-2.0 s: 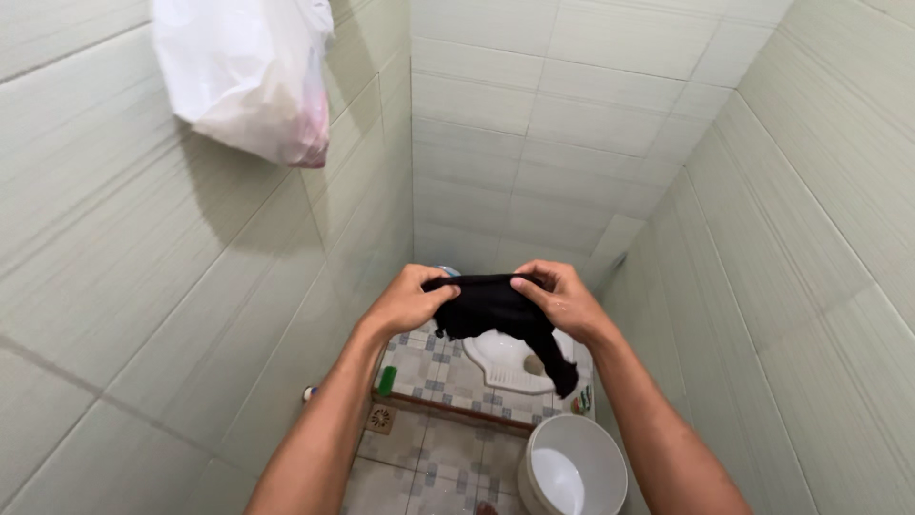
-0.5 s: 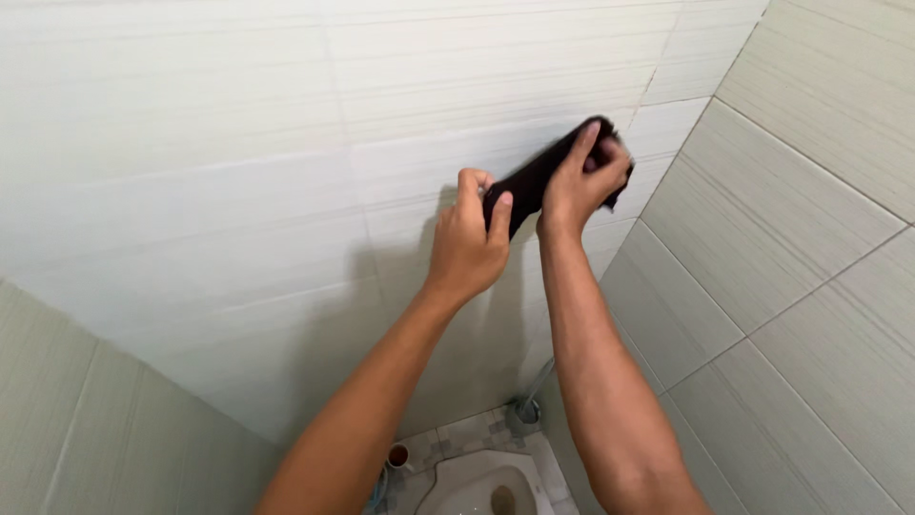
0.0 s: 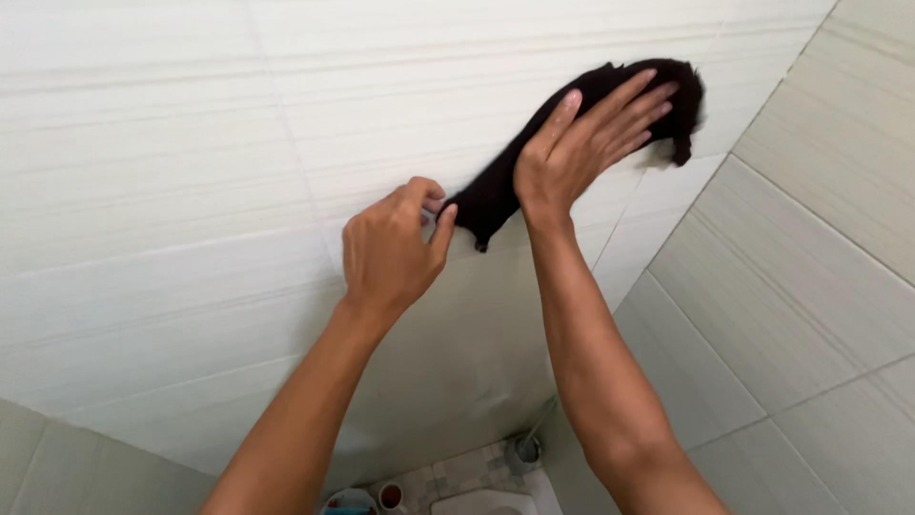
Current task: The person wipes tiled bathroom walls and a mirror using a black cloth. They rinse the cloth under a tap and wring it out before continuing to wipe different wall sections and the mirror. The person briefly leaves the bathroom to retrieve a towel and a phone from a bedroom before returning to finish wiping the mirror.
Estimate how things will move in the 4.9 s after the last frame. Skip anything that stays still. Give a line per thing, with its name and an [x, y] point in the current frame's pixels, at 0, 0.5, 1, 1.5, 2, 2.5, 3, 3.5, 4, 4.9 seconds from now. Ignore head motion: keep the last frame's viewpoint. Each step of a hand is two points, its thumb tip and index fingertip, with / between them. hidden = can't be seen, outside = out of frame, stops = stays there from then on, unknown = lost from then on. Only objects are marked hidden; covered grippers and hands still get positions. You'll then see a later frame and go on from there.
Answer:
black cloth: [550, 136] [609, 75] [596, 71] [759, 33] [594, 75] [716, 59] [578, 87] [282, 73] outside outside
left hand: [450, 207]/[436, 202] [436, 113]/[403, 41] [486, 102]/outside [470, 99]/outside [437, 165]/[410, 75] [280, 173]/[189, 90] [207, 205]/[90, 119] [17, 235]/outside outside outside
right hand: [575, 94]/[652, 75] [554, 68]/[633, 14] [535, 59]/outside outside [511, 138]/[542, 54] [636, 87]/[741, 18] [480, 144]/[549, 71] [217, 191]/[218, 52] outside outside

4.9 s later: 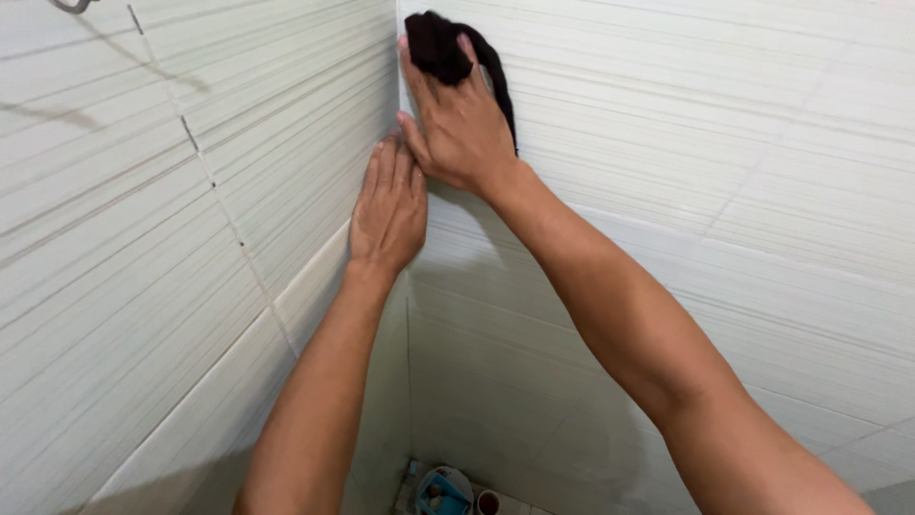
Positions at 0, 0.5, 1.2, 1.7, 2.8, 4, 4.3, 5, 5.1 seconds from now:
black cloth: [455, 60] [546, 165] outside outside [644, 378] [593, 394] [589, 410] [589, 392] [585, 374]
left hand: [414, 186]/[410, 149] [409, 209]/[414, 175] [586, 245]/[597, 215] [856, 396]/[843, 349] [626, 368]/[599, 370] [582, 374]/[574, 370] [574, 367]/[558, 354] [586, 363]/[583, 353] [584, 356]/[582, 347]
right hand: [399, 112]/[405, 37] [506, 216]/[508, 162] outside outside [669, 348]/[669, 348] [616, 383]/[623, 361] [621, 391]/[610, 370] [606, 332]/[605, 336] [597, 313]/[594, 314]

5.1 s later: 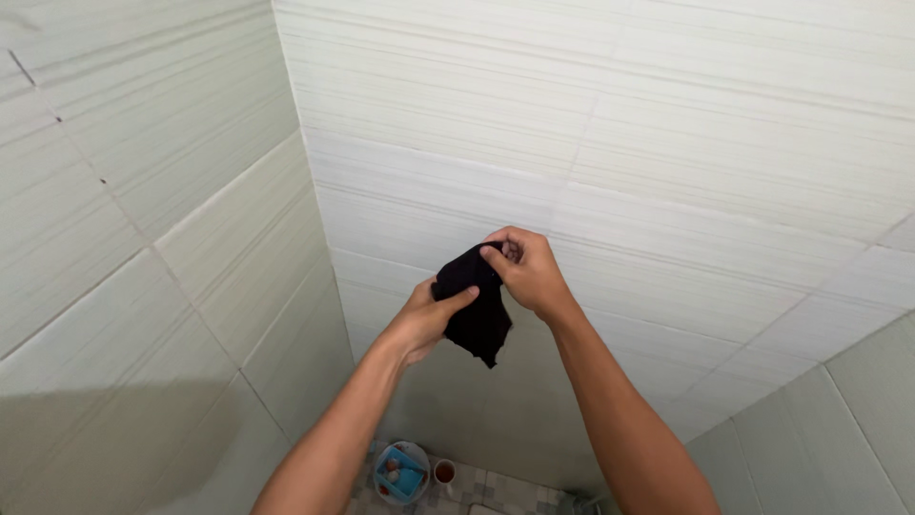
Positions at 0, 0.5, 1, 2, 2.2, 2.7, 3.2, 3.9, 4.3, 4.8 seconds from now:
black cloth: [476, 305] [337, 165] [463, 162] outside outside [794, 202] [646, 325] [644, 366] [727, 409] [744, 410]
left hand: [472, 288]/[477, 284] [370, 147]/[339, 136] [531, 169]/[481, 142] outside outside [790, 247]/[820, 193] [642, 268]/[663, 289] [707, 326]/[677, 331] [793, 365]/[780, 370] [813, 421]/[807, 410]
right hand: [483, 249]/[482, 251] [511, 258]/[510, 256] [651, 249]/[645, 250] outside outside/[902, 301] [780, 308]/[769, 308] [714, 301]/[694, 304] [669, 363]/[660, 347] [760, 387]/[722, 370] [757, 389]/[736, 373]

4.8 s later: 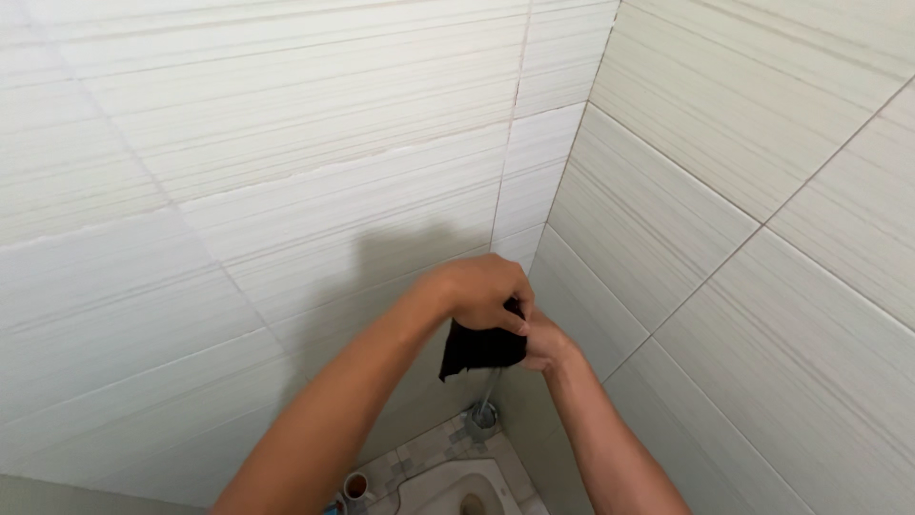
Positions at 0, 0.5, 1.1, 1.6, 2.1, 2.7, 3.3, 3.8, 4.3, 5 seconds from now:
black cloth: [483, 343] [520, 271] [530, 148] [444, 35] [79, 125] outside [322, 223] [538, 182] [361, 386] outside
left hand: [521, 334]/[518, 321] [491, 265]/[475, 230] [396, 268]/[377, 234] [169, 307]/[119, 275] outside outside [239, 396]/[187, 372] [365, 344]/[325, 317] outside outside
right hand: [489, 310]/[475, 298] [528, 248]/[506, 256] [525, 139]/[555, 152] [395, 19]/outside outside outside [295, 250]/[285, 207] [517, 186]/[560, 162] [382, 342]/[352, 348] outside

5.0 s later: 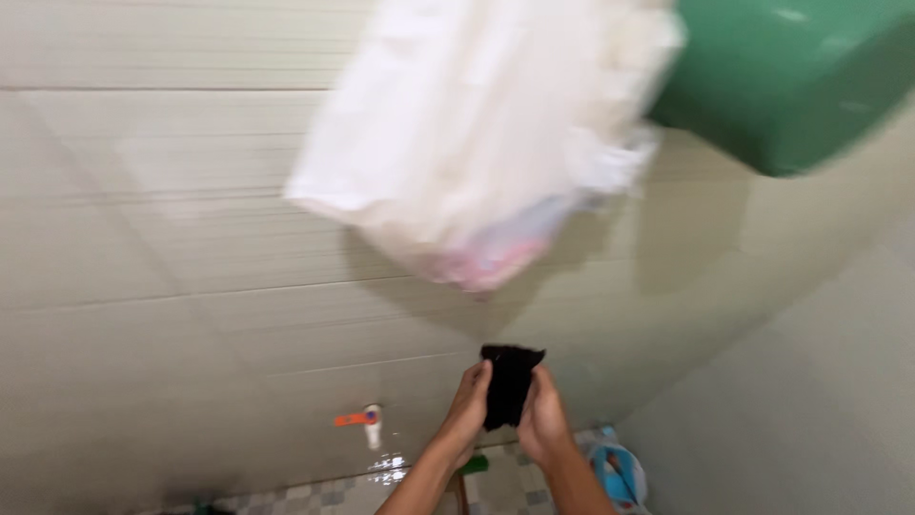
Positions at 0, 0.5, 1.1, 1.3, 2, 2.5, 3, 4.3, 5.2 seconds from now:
black cloth: [508, 382] [366, 411] [288, 398] [253, 391] [13, 191] [17, 301] [260, 357] [352, 417] [325, 432]
green plastic water dipper: [786, 79] [786, 79] [786, 79] [786, 79] [786, 79] [786, 79] [786, 79] [560, 412] [377, 468]
left hand: [485, 360]/[489, 363] [352, 386]/[362, 389] [273, 378]/[292, 374] [242, 361]/[266, 359] [55, 267]/[56, 217] [44, 329]/[72, 306] [345, 258]/[344, 132] [403, 390]/[400, 357] [346, 418]/[348, 415]
right hand: [535, 362]/[506, 353] [398, 389]/[385, 398] [336, 381]/[315, 390] [316, 380]/[295, 389] [217, 402]/[194, 411] [185, 412]/[176, 407] outside [683, 441]/[639, 416] [350, 496]/[349, 494]

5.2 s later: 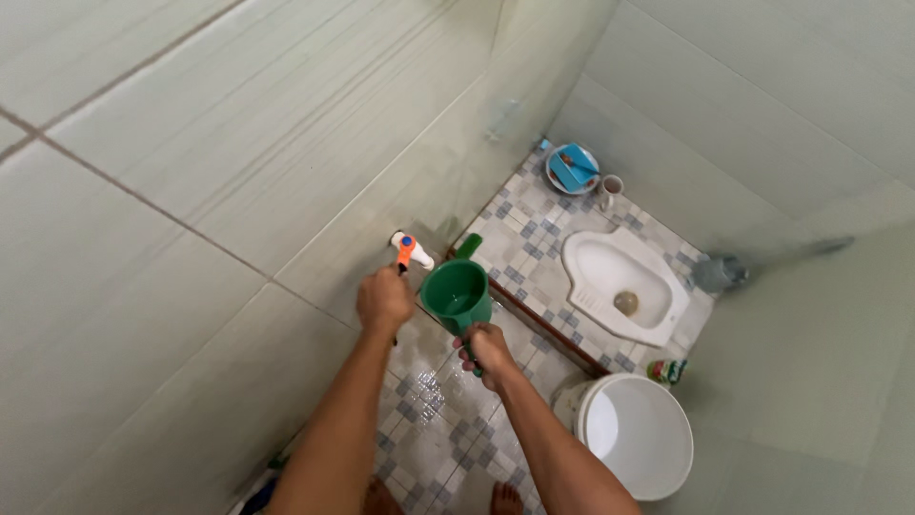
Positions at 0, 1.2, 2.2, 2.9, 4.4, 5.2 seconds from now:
black cloth: [396, 303] [435, 297] [431, 293] [396, 291] outside outside
green plastic water dipper: [456, 295] [461, 278] [462, 277] [446, 282] hidden hidden
orange tap handle: [406, 253] [409, 262] [409, 262] [412, 261] [395, 306] [395, 306]
left hand: [406, 273]/[402, 271] [414, 270]/[430, 276] [414, 267]/[421, 275] [411, 275]/[404, 274] outside outside
right hand: [465, 331]/[461, 331] [472, 314]/[467, 319] [477, 310]/[470, 314] [466, 316]/[463, 327] unknown

